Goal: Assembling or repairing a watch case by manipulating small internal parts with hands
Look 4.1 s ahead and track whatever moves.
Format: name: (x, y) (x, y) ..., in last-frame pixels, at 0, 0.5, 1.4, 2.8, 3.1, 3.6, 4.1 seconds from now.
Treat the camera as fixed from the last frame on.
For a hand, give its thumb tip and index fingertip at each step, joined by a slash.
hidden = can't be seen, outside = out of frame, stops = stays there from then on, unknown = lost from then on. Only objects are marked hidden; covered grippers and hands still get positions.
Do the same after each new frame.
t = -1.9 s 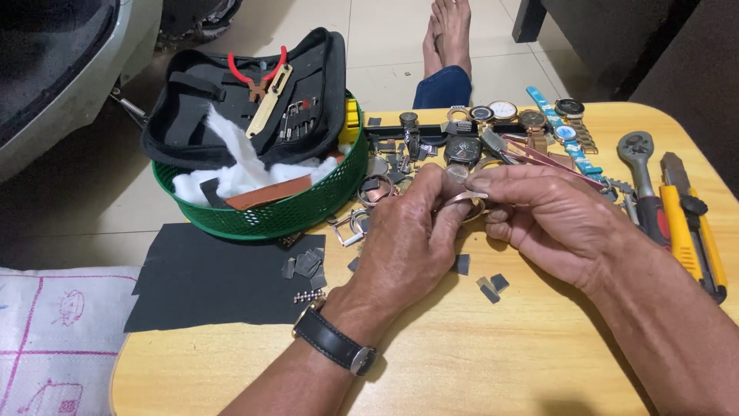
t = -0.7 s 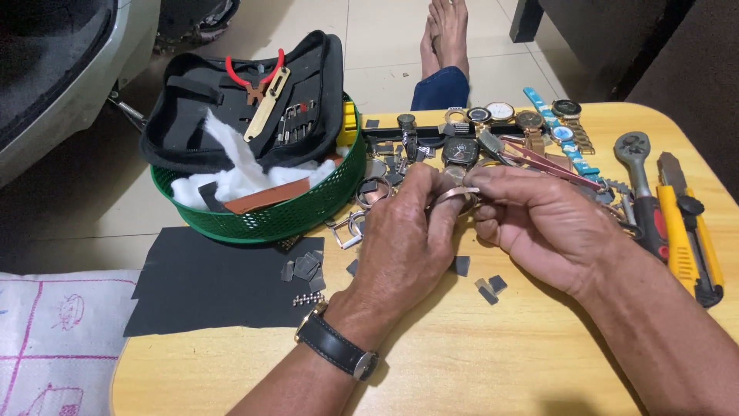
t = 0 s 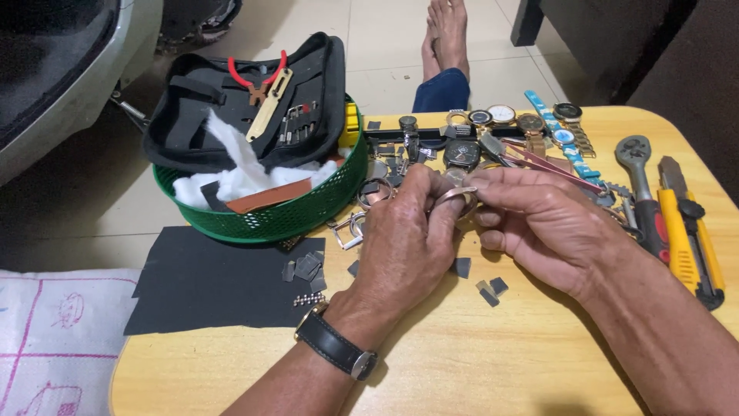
left hand: (459, 202)/(450, 201) (454, 200)/(449, 192) (441, 211)/(444, 207) (442, 201)/(445, 171) (438, 198)/(460, 183) (489, 215)/(461, 167) (482, 210)/(466, 172)
right hand: (483, 185)/(470, 182) (487, 168)/(470, 170) (472, 190)/(461, 182) (473, 186)/(463, 180) (470, 182)/(463, 175) (479, 179)/(477, 169) (498, 167)/(488, 163)

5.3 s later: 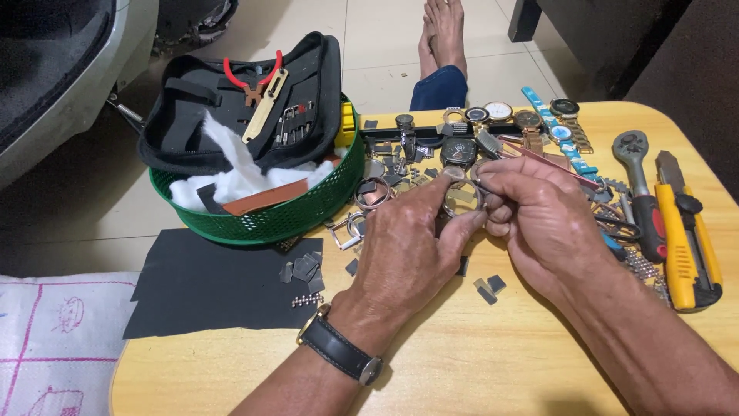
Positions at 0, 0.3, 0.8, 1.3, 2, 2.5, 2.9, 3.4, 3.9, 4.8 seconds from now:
left hand: (470, 216)/(451, 178) (471, 216)/(447, 180) (470, 215)/(446, 178) (476, 209)/(462, 177) (460, 201)/(465, 226) (464, 209)/(471, 222) (469, 208)/(474, 200) (466, 209)/(472, 203) (470, 205)/(476, 218) (468, 205)/(470, 223)
right hand: (493, 178)/(481, 169) (491, 180)/(479, 171) (487, 180)/(476, 172) (493, 166)/(484, 157) (485, 170)/(476, 160) (480, 175)/(470, 171) (485, 173)/(477, 168) (482, 177)/(477, 172) stops

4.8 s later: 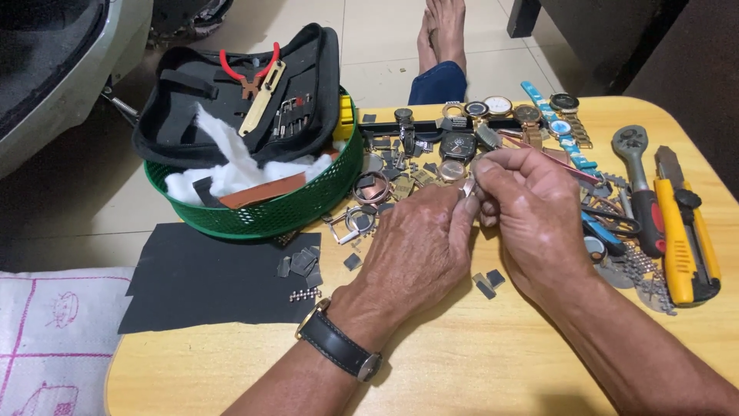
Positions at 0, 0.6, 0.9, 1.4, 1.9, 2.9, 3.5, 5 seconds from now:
metal watch case ring: (468, 186) (467, 183) (467, 191) (464, 191) (458, 197) (460, 198) stops
left hand: (470, 199)/(472, 218) (469, 196)/(472, 220) (469, 200)/(476, 206) (465, 200)/(470, 227) (459, 208)/(466, 215) (460, 210)/(469, 212) (464, 211)/(467, 227) (470, 218)/(466, 234)
right hand: (479, 171)/(478, 161) (488, 170)/(484, 156) (475, 184)/(484, 160) (482, 183)/(476, 170) (481, 188)/(466, 179) (481, 191)/(471, 186) (476, 188)/(475, 195) (481, 184)/(476, 192)

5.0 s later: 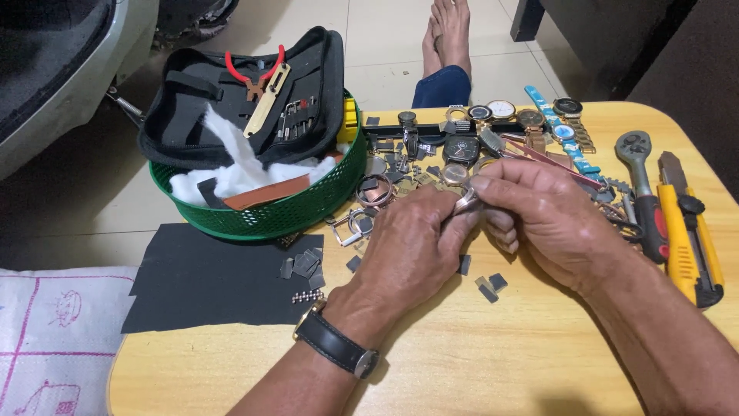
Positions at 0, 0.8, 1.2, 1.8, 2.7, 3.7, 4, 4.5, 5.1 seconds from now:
metal watch case ring: (466, 201) (459, 198) stops
left hand: (471, 220)/(468, 236) (461, 210)/(470, 209) (453, 208)/(460, 216) (448, 210)/(451, 215) (444, 209)/(452, 209) (449, 209)/(451, 208) stops
right hand: (483, 186)/(478, 193) (481, 186)/(468, 174) (479, 187)/(458, 172) (470, 188)/(455, 170) (470, 196)/(451, 167) (471, 185)/(469, 160) (473, 186)/(480, 156) (474, 187)/(481, 162) (469, 190)/(476, 167)

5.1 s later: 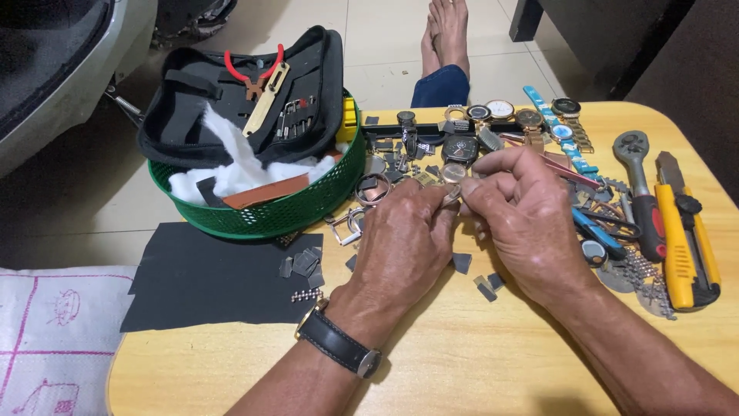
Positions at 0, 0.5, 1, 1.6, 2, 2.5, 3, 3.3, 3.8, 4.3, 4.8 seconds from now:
left hand: (450, 209)/(453, 204) (451, 211)/(450, 213) (450, 212)/(452, 213) (450, 215)/(449, 217) (453, 213)/(450, 220) (452, 218)/(451, 223) (455, 215)/(452, 218) (455, 214)/(454, 218) (458, 214)/(450, 227) (457, 213)/(452, 222) (457, 213)/(453, 220)

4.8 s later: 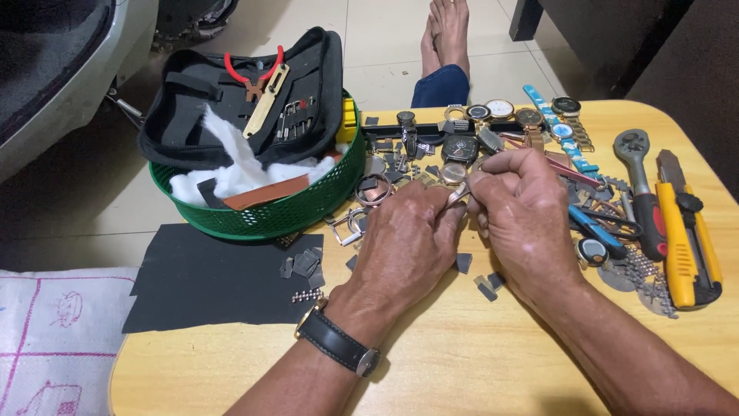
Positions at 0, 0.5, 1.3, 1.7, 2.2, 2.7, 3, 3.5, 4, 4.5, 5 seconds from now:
metal watch case ring: (457, 193) (457, 192) (445, 199) (449, 203) (450, 200) (447, 201) stops
right hand: (473, 182)/(481, 164) (473, 181)/(479, 163) (460, 190)/(461, 166) (469, 186)/(482, 160) (470, 185)/(480, 159) (466, 187)/(477, 161) (459, 192)/(469, 166) (460, 191)/(464, 170) (458, 192)/(462, 168) (463, 189)/(470, 168) (456, 201)/(457, 179)

